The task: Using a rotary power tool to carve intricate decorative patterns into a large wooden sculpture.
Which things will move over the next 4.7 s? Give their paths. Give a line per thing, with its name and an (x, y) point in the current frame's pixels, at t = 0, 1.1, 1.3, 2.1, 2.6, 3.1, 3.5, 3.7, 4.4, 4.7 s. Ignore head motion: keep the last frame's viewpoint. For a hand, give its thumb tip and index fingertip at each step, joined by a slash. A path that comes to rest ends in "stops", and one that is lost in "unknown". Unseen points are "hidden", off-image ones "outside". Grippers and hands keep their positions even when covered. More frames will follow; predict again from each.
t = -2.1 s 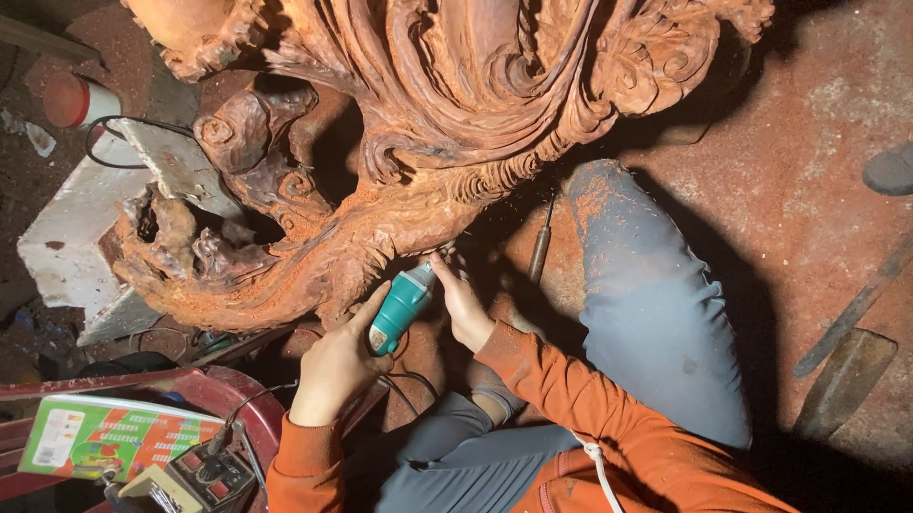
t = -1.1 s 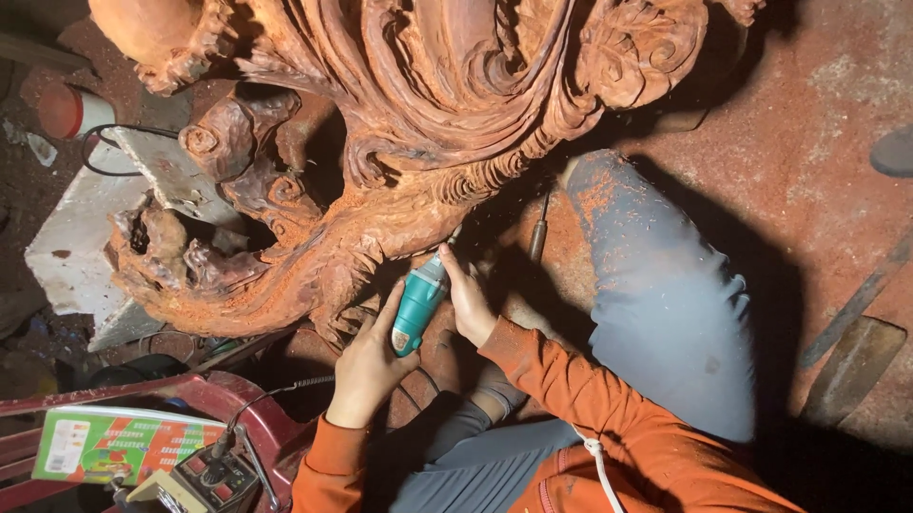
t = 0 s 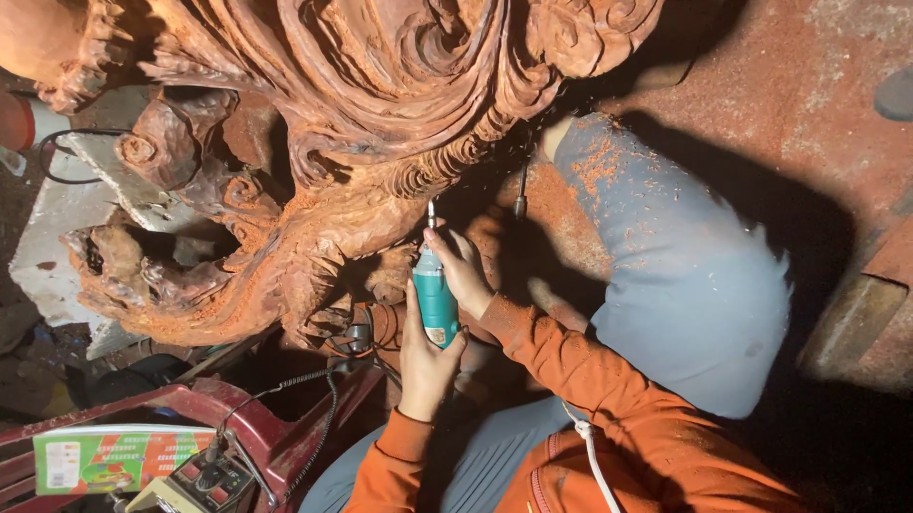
teal rotary carving tool: (435, 298) (453, 308) (450, 309) (454, 329) (453, 309) (455, 305) (461, 304) (464, 302) (475, 301) (475, 301)
left hand: (469, 328)/(408, 277) (494, 328)/(411, 286) (493, 330)/(412, 282) (506, 360)/(421, 309) (489, 340)/(413, 279) (488, 337)/(416, 275) (497, 332)/(422, 274) (500, 332)/(424, 276) (513, 327)/(433, 275) (512, 326)/(432, 273)
right hand: (426, 232)/(423, 248) (410, 235)/(410, 259) (411, 232)/(409, 258) (394, 274)/(397, 290) (419, 227)/(416, 260) (420, 222)/(419, 255) (424, 224)/(423, 256) (428, 225)/(427, 257) (436, 227)/(435, 258) (440, 228)/(437, 257)

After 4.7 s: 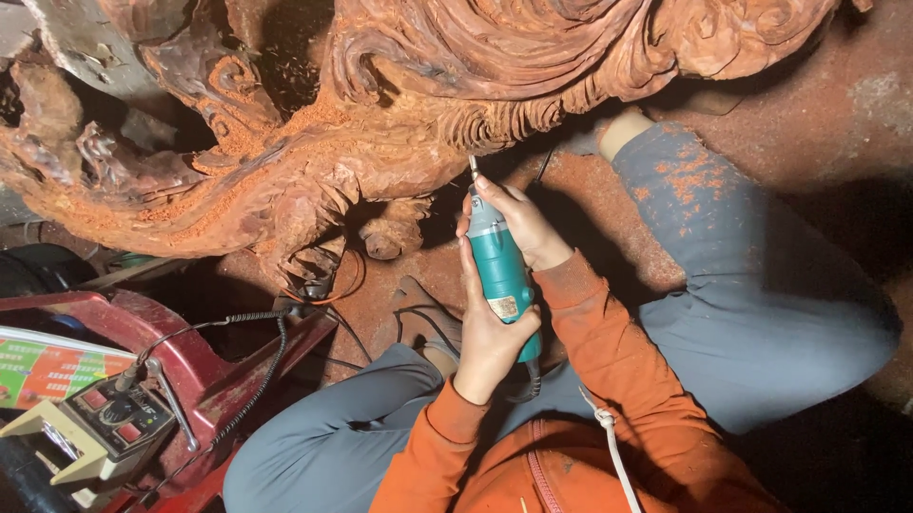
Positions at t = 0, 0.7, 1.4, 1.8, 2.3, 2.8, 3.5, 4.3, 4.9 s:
teal rotary carving tool: (499, 269) (505, 264) (454, 258) (448, 255) (462, 254) (464, 253) (452, 255) stops
left hand: (539, 303)/(457, 229) (543, 304)/(465, 231) (476, 302)/(434, 221) (468, 304)/(435, 218) (485, 304)/(442, 224) (485, 304)/(440, 223) (476, 305)/(432, 222) (480, 307)/(438, 220) (485, 313)/(437, 227)
right hand: (479, 181)/(462, 213) (483, 179)/(465, 212) (469, 180)/(449, 188) (468, 177)/(448, 189) (482, 175)/(459, 190) (481, 170)/(450, 198) stops

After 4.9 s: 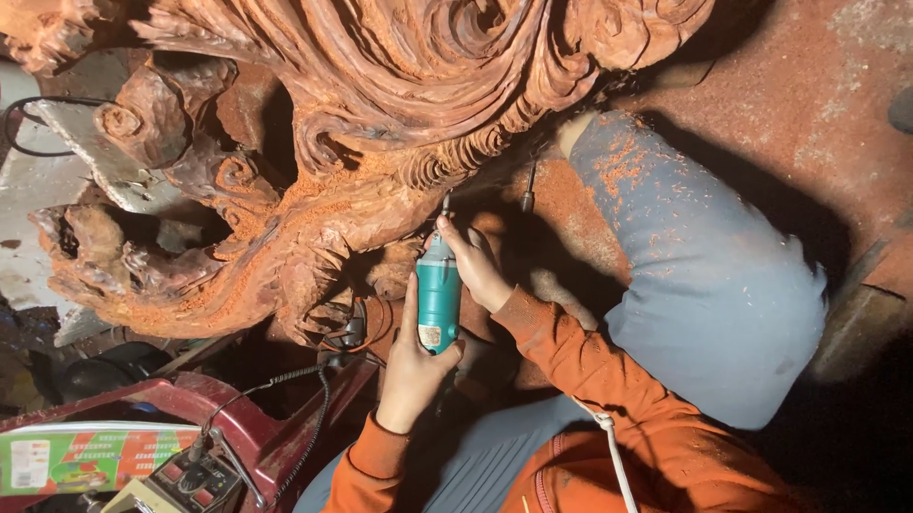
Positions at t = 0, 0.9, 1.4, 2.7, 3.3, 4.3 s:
teal rotary carving tool: (438, 296) (416, 295) (420, 291) (469, 304) stops
left hand: (471, 347)/(415, 272) (423, 355)/(394, 276) (425, 351)/(398, 270) (509, 340)/(437, 288) (516, 332)/(441, 283) (514, 333)/(443, 286)
right hand: (437, 221)/(427, 236) (433, 227)/(426, 250) (440, 221)/(423, 245) (448, 222)/(438, 254) stops

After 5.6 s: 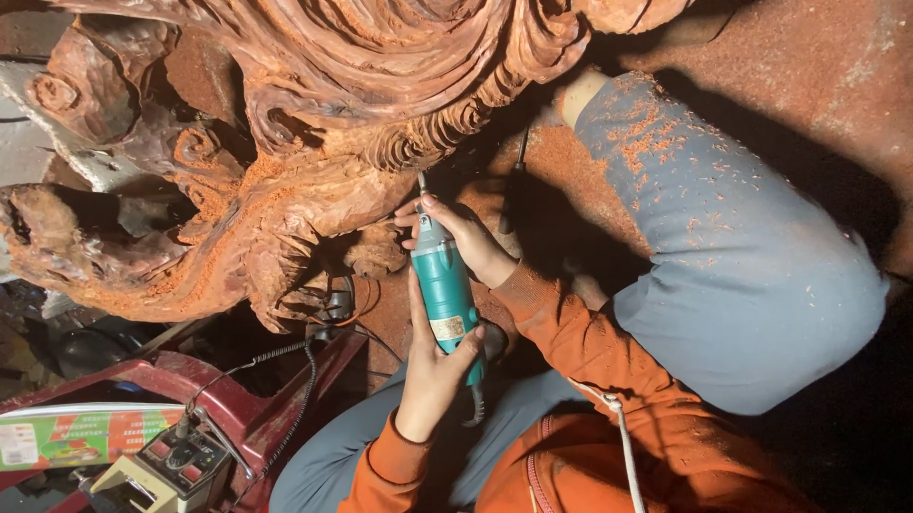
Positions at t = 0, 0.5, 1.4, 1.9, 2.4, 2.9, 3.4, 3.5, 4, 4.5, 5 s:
teal rotary carving tool: (444, 291) (442, 295) (446, 293) (450, 294) (453, 293) (456, 291) (455, 291) (454, 290) (451, 288) (455, 306) (466, 309)
left hand: (480, 333)/(413, 268) (489, 345)/(407, 274) (493, 340)/(408, 270) (498, 341)/(412, 272) (499, 343)/(414, 274) (500, 337)/(418, 274) (501, 337)/(421, 274) (500, 336)/(418, 272) (479, 342)/(419, 263) (490, 344)/(416, 276) (495, 419)/(471, 325)
right hand: (430, 199)/(402, 215) (426, 200)/(410, 239) (425, 196)/(412, 240) (426, 198)/(414, 241) (427, 202)/(416, 241) (428, 199)/(417, 240) (431, 201)/(418, 239) (431, 199)/(418, 237) (439, 181)/(426, 221) (441, 201)/(429, 238) (452, 190)/(439, 229)

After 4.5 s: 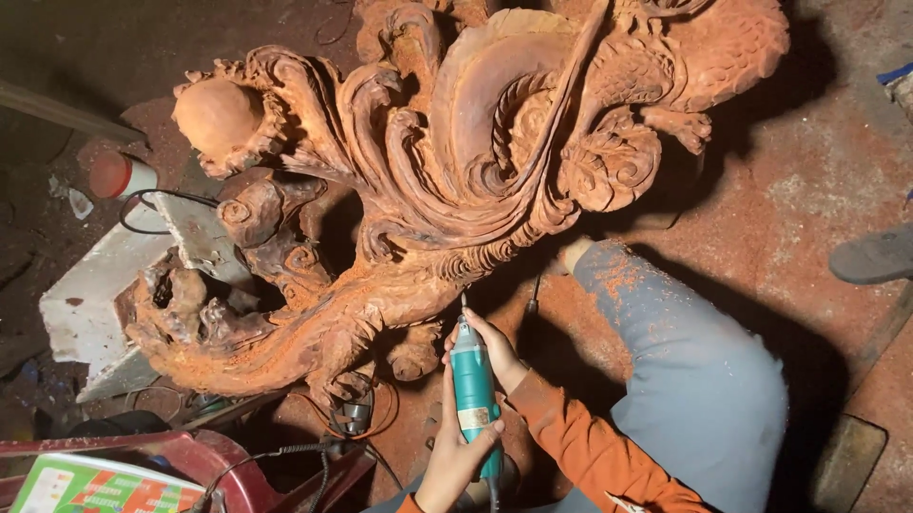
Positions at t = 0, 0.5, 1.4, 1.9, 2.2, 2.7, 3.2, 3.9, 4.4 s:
left hand: (500, 423)/(446, 362) (501, 488)/(488, 400) (455, 454)/(486, 407) (461, 452)/(489, 409) (466, 451)/(488, 409) (461, 450)/(489, 405) stops

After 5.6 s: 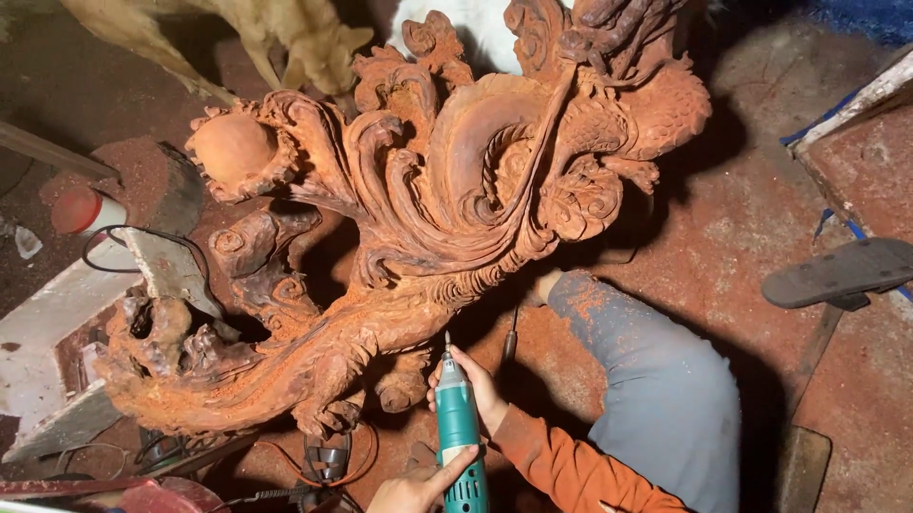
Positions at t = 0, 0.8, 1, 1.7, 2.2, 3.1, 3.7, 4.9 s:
teal rotary carving tool: (458, 430) (455, 428) (454, 430) (453, 433) (455, 427) (467, 406) (467, 407) (454, 408)
left hand: (432, 499)/(469, 449) (436, 501)/(471, 460) (438, 503)/(471, 462) outside/(472, 463) outside/(468, 457) (489, 437)/(441, 384) (491, 437)/(439, 385) (474, 451)/(432, 383)
right hand: (455, 348)/(443, 372) (454, 347)/(440, 371) (455, 348)/(440, 372) (454, 349)/(438, 376) (454, 346)/(439, 373) (458, 336)/(439, 339) (457, 334)/(440, 341) (455, 340)/(445, 350)

